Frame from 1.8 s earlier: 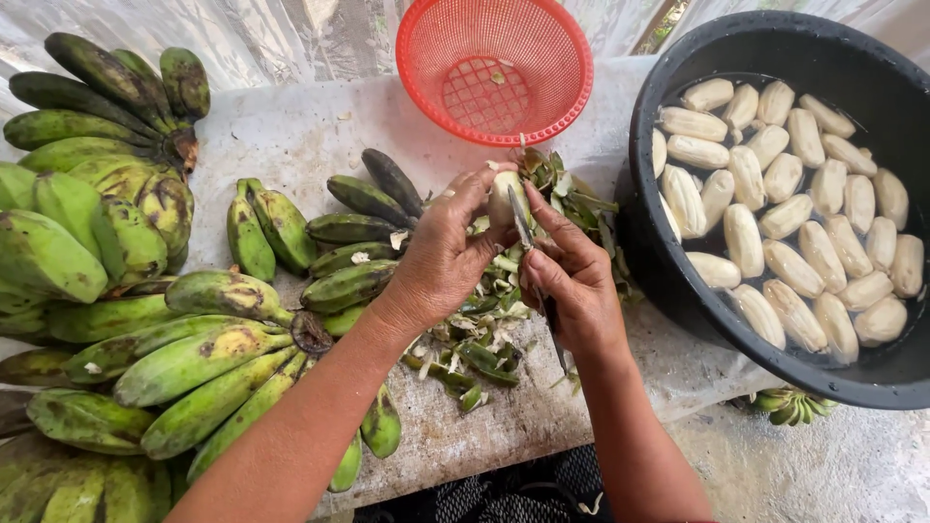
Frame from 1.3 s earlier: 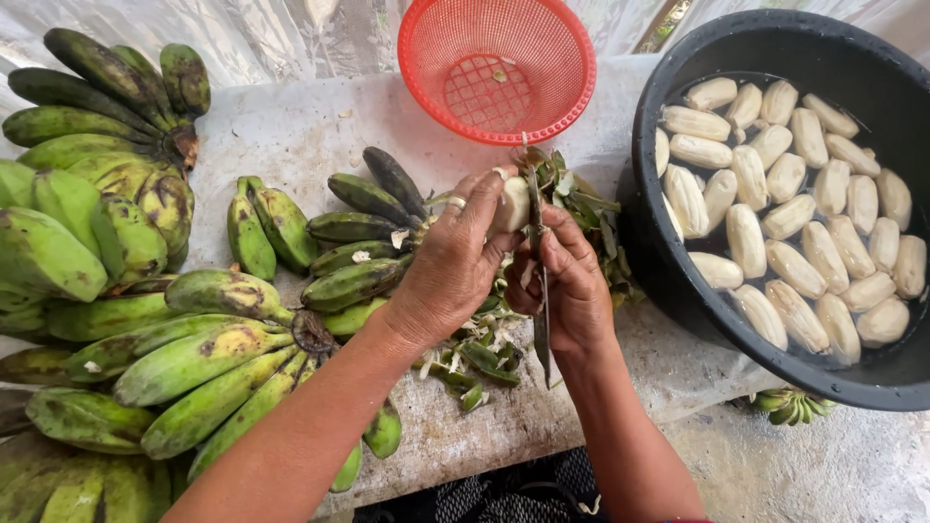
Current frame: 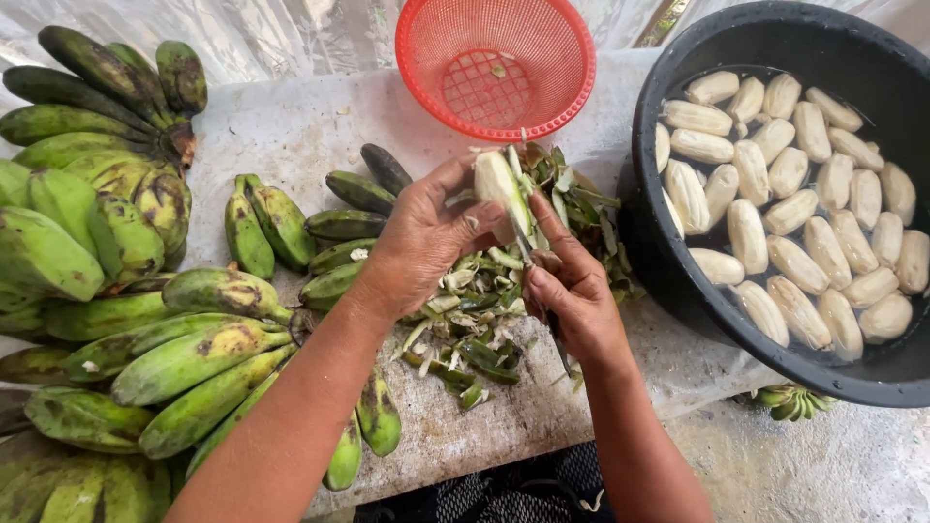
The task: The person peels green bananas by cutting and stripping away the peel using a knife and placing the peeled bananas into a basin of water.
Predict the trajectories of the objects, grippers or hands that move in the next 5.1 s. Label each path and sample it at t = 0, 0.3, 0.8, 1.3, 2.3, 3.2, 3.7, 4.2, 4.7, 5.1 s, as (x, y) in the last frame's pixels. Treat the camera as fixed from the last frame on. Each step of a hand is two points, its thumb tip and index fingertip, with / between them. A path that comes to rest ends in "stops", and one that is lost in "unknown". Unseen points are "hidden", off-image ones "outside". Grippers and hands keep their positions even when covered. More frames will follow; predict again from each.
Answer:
partly peeled pale banana: (500, 192) (512, 212) (499, 199) (508, 204) (506, 201) (481, 193) (461, 179) (467, 191) stops
kitchen knife: (539, 283) (555, 283) (539, 276) (543, 278) (536, 281) (557, 277) (561, 274) (521, 265) stops
left hand: (500, 209)/(506, 158) (520, 231)/(524, 177) (504, 220)/(505, 174) (522, 230)/(517, 166) (522, 232)/(523, 164) (465, 180)/(486, 166) (426, 160)/(456, 156) (453, 175)/(477, 171) (458, 178)/(474, 173) (459, 180)/(478, 178)
right hand: (530, 275)/(534, 203) (543, 248)/(535, 209) (530, 268)/(530, 211) (548, 252)/(534, 216) (536, 257)/(533, 206) (585, 234)/(551, 253) (548, 265)/(547, 242) (503, 278)/(514, 213) stops

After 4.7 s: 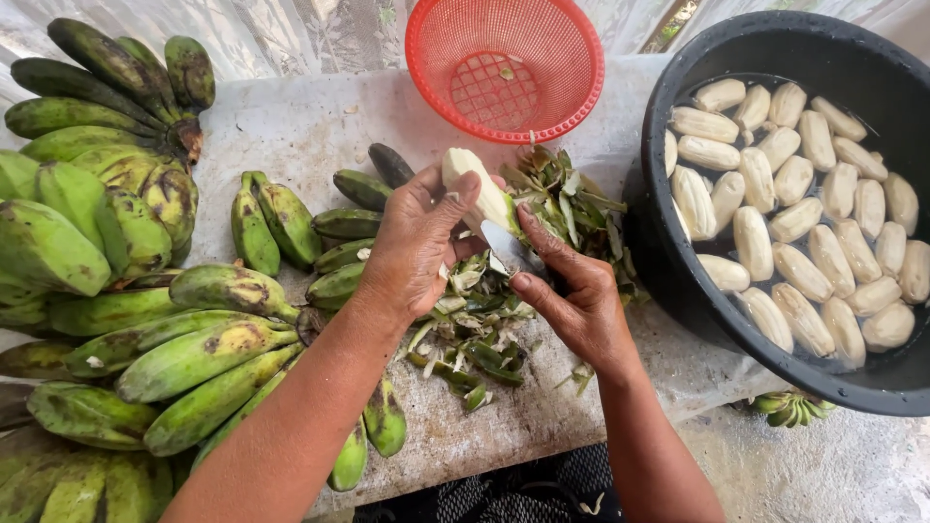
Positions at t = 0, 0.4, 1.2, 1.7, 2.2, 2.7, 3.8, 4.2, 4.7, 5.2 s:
partly peeled pale banana: (480, 193) (481, 196) (500, 204) (511, 219) (506, 215) (516, 252) (478, 226) stops
kitchen knife: (532, 266) (533, 264) (543, 276) (561, 303) (562, 288) (572, 264) (540, 240) (479, 288) (492, 261) (557, 237)
left hand: (470, 178)/(484, 173) (470, 180)/(489, 178) (478, 189)/(503, 170) (494, 203)/(523, 179) (484, 188)/(517, 167) (506, 219)/(541, 205) (474, 185)/(500, 202) (464, 185)/(496, 204) (461, 179)/(497, 193) (476, 191)/(503, 187)
right hand: (510, 279)/(523, 214) (516, 279)/(527, 219) (521, 293)/(540, 224) (560, 303)/(550, 246) (552, 288)/(582, 205) (558, 265)/(567, 203) (545, 238)/(539, 239) (491, 295)/(495, 294) (497, 270)/(496, 278) (565, 230)/(560, 254)

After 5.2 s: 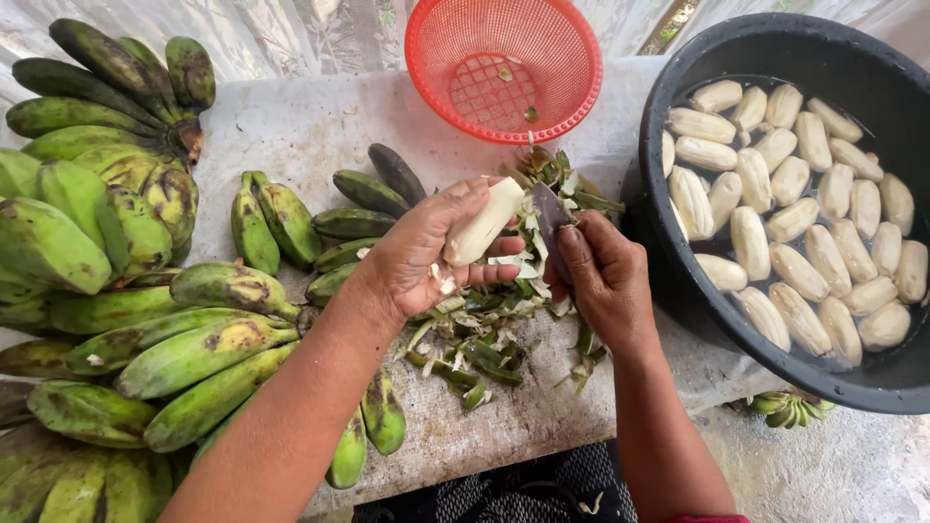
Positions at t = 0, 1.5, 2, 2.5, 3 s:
partly peeled pale banana: (484, 221) (504, 221) (508, 224) (502, 221) (499, 217)
kitchen knife: (558, 235) (563, 235) (526, 266) (541, 249) (538, 240)
left hand: (478, 190)/(505, 186) (494, 206)/(523, 173) (498, 208)/(524, 179) (493, 205)/(518, 175) (493, 202)/(516, 173)
right hand: (566, 229)/(561, 253) (565, 229)/(564, 259) (525, 271)/(521, 285) (534, 256)/(530, 272) (542, 249)/(549, 260)

